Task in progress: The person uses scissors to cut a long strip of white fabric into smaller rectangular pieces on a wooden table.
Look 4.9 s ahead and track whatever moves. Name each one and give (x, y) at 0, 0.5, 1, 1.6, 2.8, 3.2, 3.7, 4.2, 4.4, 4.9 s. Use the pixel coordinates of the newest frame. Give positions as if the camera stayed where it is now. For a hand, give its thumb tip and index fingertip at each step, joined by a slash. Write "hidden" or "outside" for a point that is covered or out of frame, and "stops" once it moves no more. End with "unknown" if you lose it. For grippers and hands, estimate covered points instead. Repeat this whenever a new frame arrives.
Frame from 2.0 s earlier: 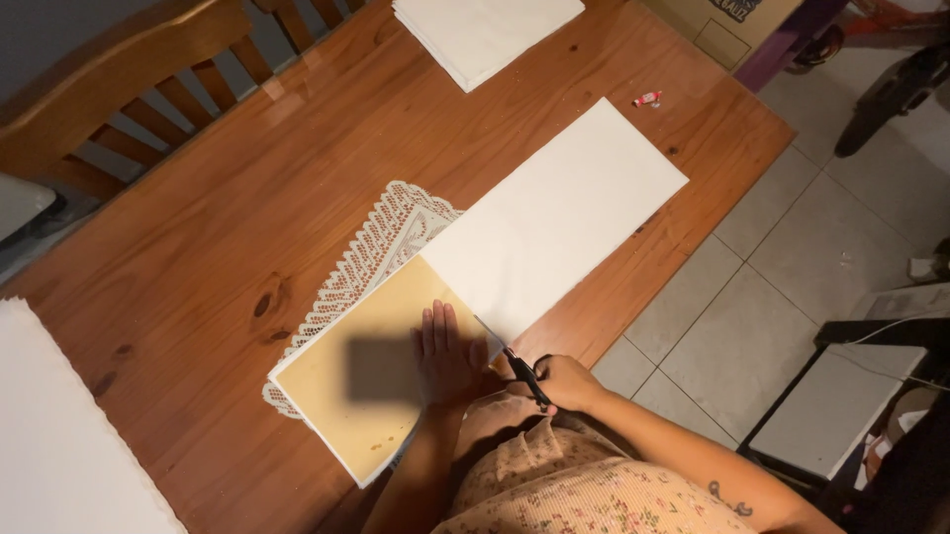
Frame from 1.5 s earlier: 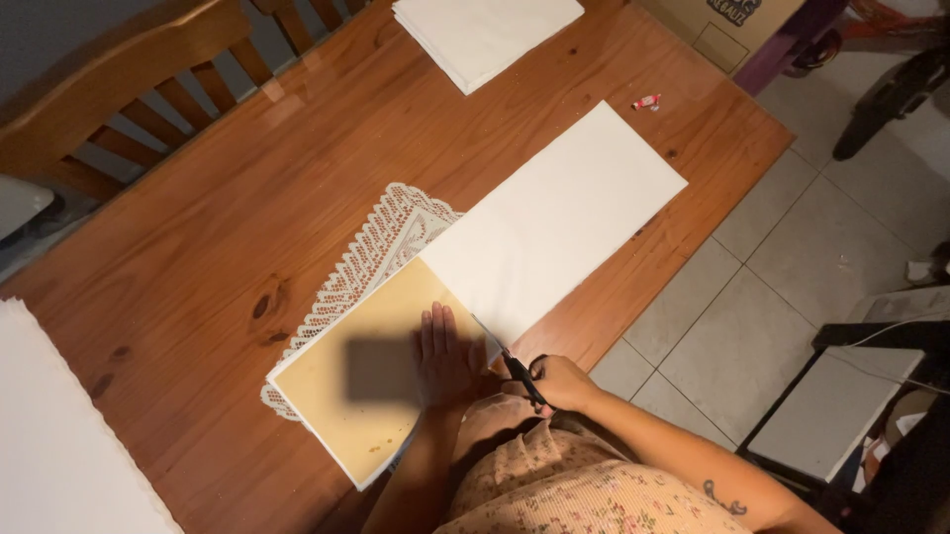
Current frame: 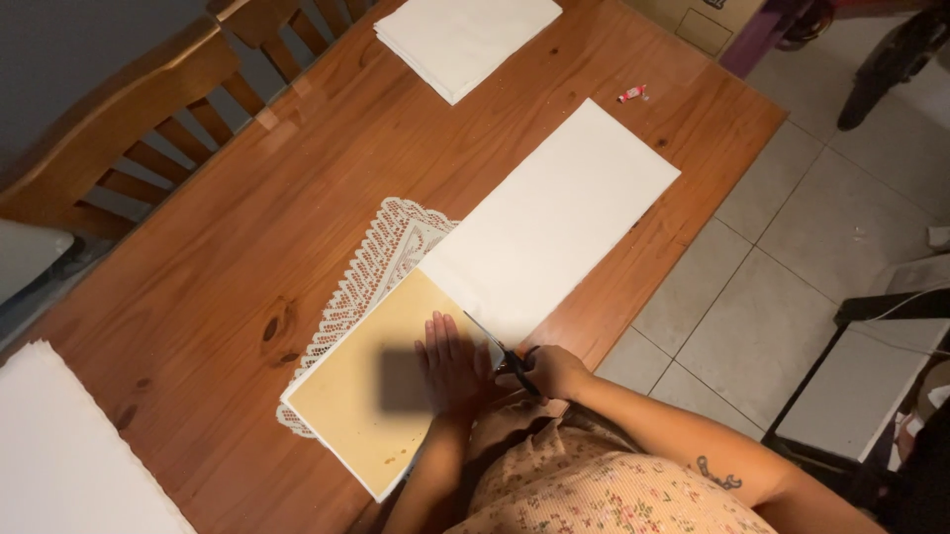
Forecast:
black and red scissors: (509, 356) (505, 353) (501, 349) (499, 348) (483, 335) (477, 330) (474, 328) (474, 326) (472, 324) (464, 319)
left hand: (488, 347)/(449, 317) (484, 348)/(447, 317) (484, 348)/(445, 317) (484, 348)/(445, 317) (476, 353)/(444, 320) (473, 355)/(444, 321) (471, 355)/(443, 321) (483, 358)/(462, 329) (507, 375)/(496, 353) (524, 382)/(499, 338)
right hand: (515, 381)/(526, 393) (517, 373)/(522, 384) (509, 369)/(519, 381) (504, 368)/(510, 383) (463, 355)/(501, 371) (458, 353)/(496, 368) (452, 349)/(495, 360) (457, 346)/(490, 353) (456, 348)/(494, 352) (443, 346)/(487, 356)

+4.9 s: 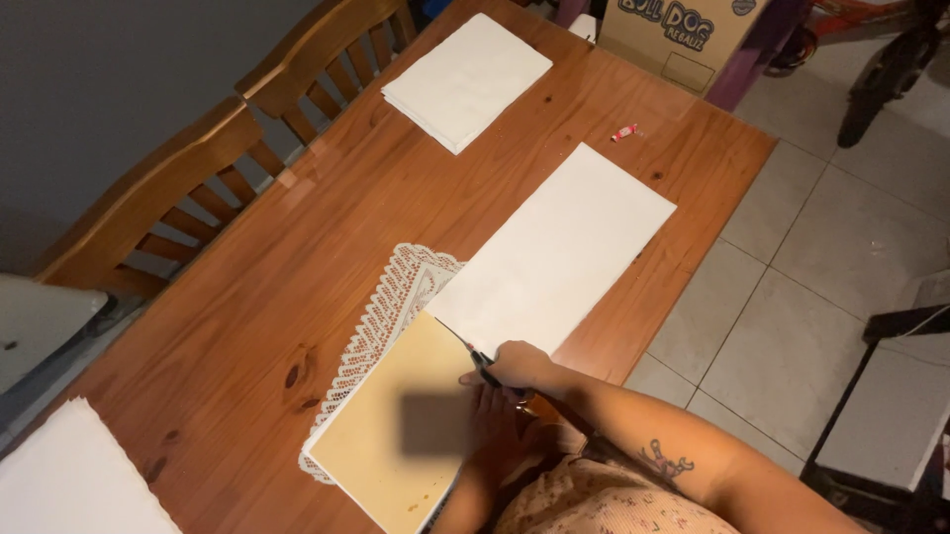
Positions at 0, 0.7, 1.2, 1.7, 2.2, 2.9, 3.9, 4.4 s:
black and red scissors: (478, 357) (471, 352) (464, 345) (456, 339) (451, 335) (443, 329) (410, 246) (410, 242)
yellow cardboard template: (407, 426) (407, 426) (407, 426) (407, 426) (407, 426) (407, 426) (424, 425) (362, 514)
rectangular white fabric piece: hidden hidden hidden hidden hidden hidden (427, 418) (367, 506)
left hand: (542, 418)/(514, 375) (542, 419)/(517, 373) (540, 419)/(516, 373) (543, 417)/(517, 369) (539, 422)/(517, 376) (542, 426)/(511, 371) (363, 491)/(358, 497) outside
right hand: (459, 385)/(502, 393) (456, 375)/(497, 384) (448, 367)/(491, 367) (440, 361)/(481, 363) (431, 356)/(476, 362) (428, 349)/(463, 359) (432, 249)/(432, 235) (477, 380)/(477, 351)

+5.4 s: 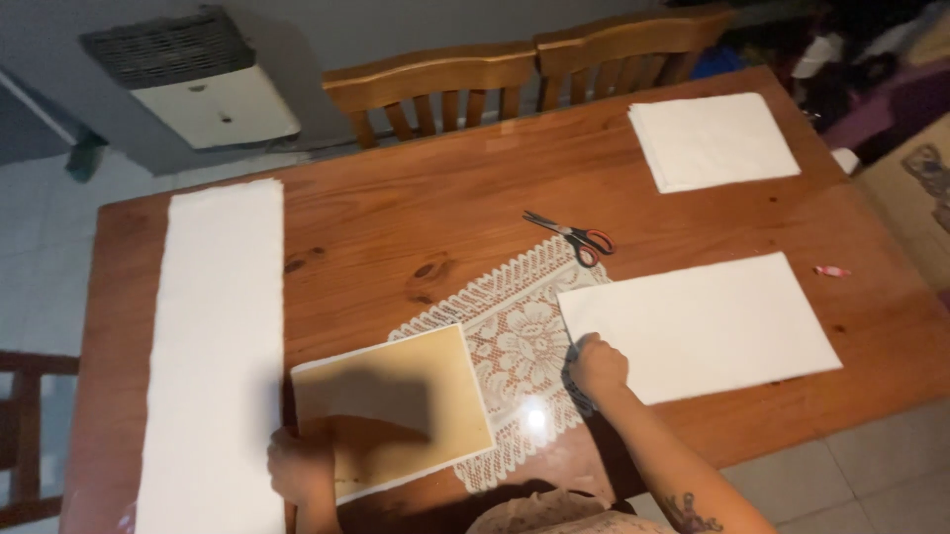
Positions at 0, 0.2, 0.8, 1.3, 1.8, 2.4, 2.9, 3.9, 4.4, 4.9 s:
yellow cardboard template: (390, 411) (393, 413) (509, 393) (615, 352) (613, 359) (611, 359) stops
long white fabric strip: (698, 328) (675, 337) (661, 348) stops
rectangular white fabric piece: (392, 409) (393, 412) (376, 398) stops
left hand: (320, 428)/(297, 435) (317, 428)/(309, 432) (463, 409)/(466, 390) (517, 355)/(509, 357) (528, 376)/(527, 347) (530, 386)/(531, 347) (530, 385)/(526, 347) (523, 384)/(517, 345) (545, 376)/(524, 336) (617, 409)/(610, 377)
right hand: (577, 364)/(591, 350) (551, 379)/(563, 364) (548, 378)/(538, 359) (675, 343)/(679, 331) (667, 349)/(674, 340) (663, 350)/(671, 342) (667, 350)/(675, 340) (690, 347)/(694, 339) (618, 279)/(614, 264) (597, 254)/(605, 250)

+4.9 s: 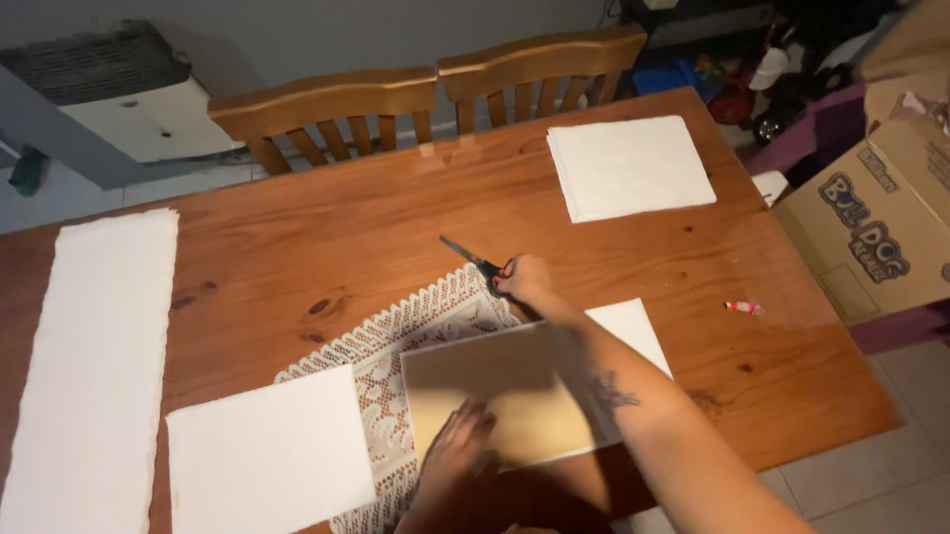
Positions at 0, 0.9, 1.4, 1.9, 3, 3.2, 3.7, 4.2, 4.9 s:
black and red scissors: (487, 268) outside (634, 512) (630, 503) (629, 497) (627, 494) (620, 492) (620, 478) (618, 467)
left hand: (497, 454)/(493, 419) (568, 405)/(564, 376) (573, 408)/(565, 366) (575, 412)/(565, 367) (574, 412)/(564, 366) (573, 412)/(564, 366) (571, 410)/(564, 367) stops
right hand: (497, 284)/(507, 281) outside (619, 528)/outside (610, 513)/(622, 532) (607, 500)/(620, 531) (601, 495)/(620, 526) (605, 507)/(615, 526) (610, 507)/(614, 518) (608, 482)/(611, 487)

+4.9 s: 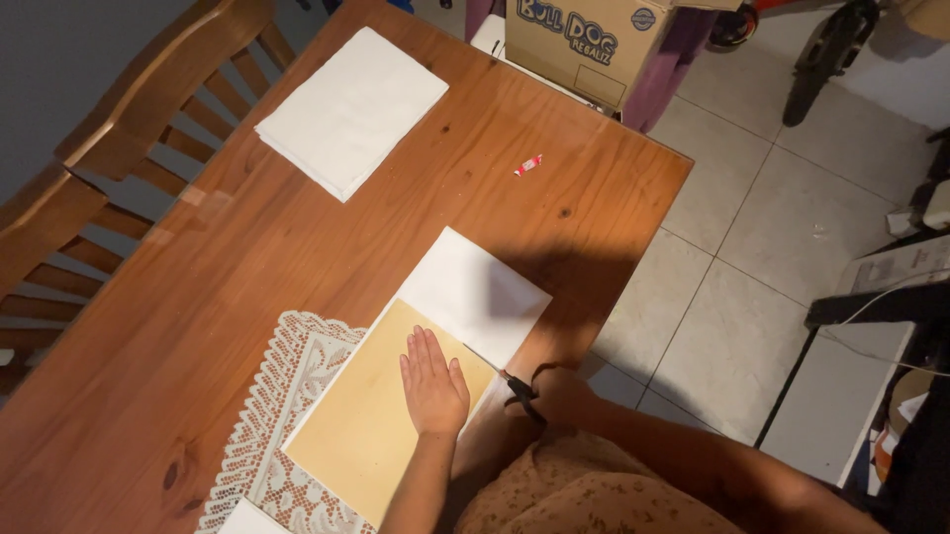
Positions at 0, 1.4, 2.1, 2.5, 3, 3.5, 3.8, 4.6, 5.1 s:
black and red scissors: (517, 386) (496, 377) (492, 374) (486, 369) (477, 364) (476, 362) (474, 360) (469, 357) (460, 350)
left hand: (455, 362)/(429, 334) (452, 363)/(425, 333) (451, 362)/(424, 332) (451, 362)/(424, 333) (449, 363)/(422, 334) (449, 362)/(422, 334) (449, 362)/(422, 334) (516, 409)/(507, 397) (518, 412)/(499, 393)
right hand: (518, 404)/(529, 400) (484, 404)/(523, 412) (481, 398)/(513, 392) (472, 393)/(519, 396) (466, 386)/(510, 399) (465, 383)/(507, 398) (463, 381)/(506, 394) (456, 379)/(493, 387) (448, 375)/(487, 384)

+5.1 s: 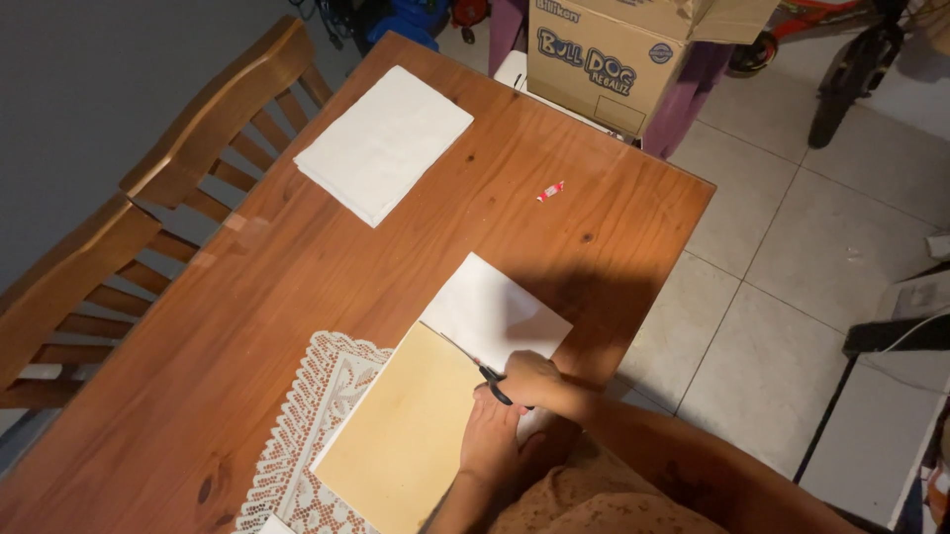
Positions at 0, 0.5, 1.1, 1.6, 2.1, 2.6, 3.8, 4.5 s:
black and red scissors: (487, 372) (479, 364) (465, 359) (453, 352) (447, 348) (445, 342) (588, 251) (587, 250)
yellow cardboard template: (411, 438) (411, 438) (411, 438) (411, 438) (411, 438) (411, 438) (406, 399) (286, 340)
long white fabric strip: (448, 395) (448, 395) (448, 395) (448, 395) (448, 395) (448, 395) (448, 395) (437, 368)
left hand: (544, 436)/(525, 416) (545, 435)/(523, 397) (545, 435)/(522, 385) (543, 436)/(521, 382) (546, 436)/(521, 383) (545, 439)/(522, 384) (351, 400)/(344, 391) (442, 387)/(420, 351)
right hand: (476, 397)/(514, 407) (467, 390)/(505, 387) (449, 384)/(491, 381) (439, 377)/(482, 377) (434, 371)/(476, 376) (436, 365)/(472, 370) (605, 272)/(610, 250) (546, 353)/(530, 337)

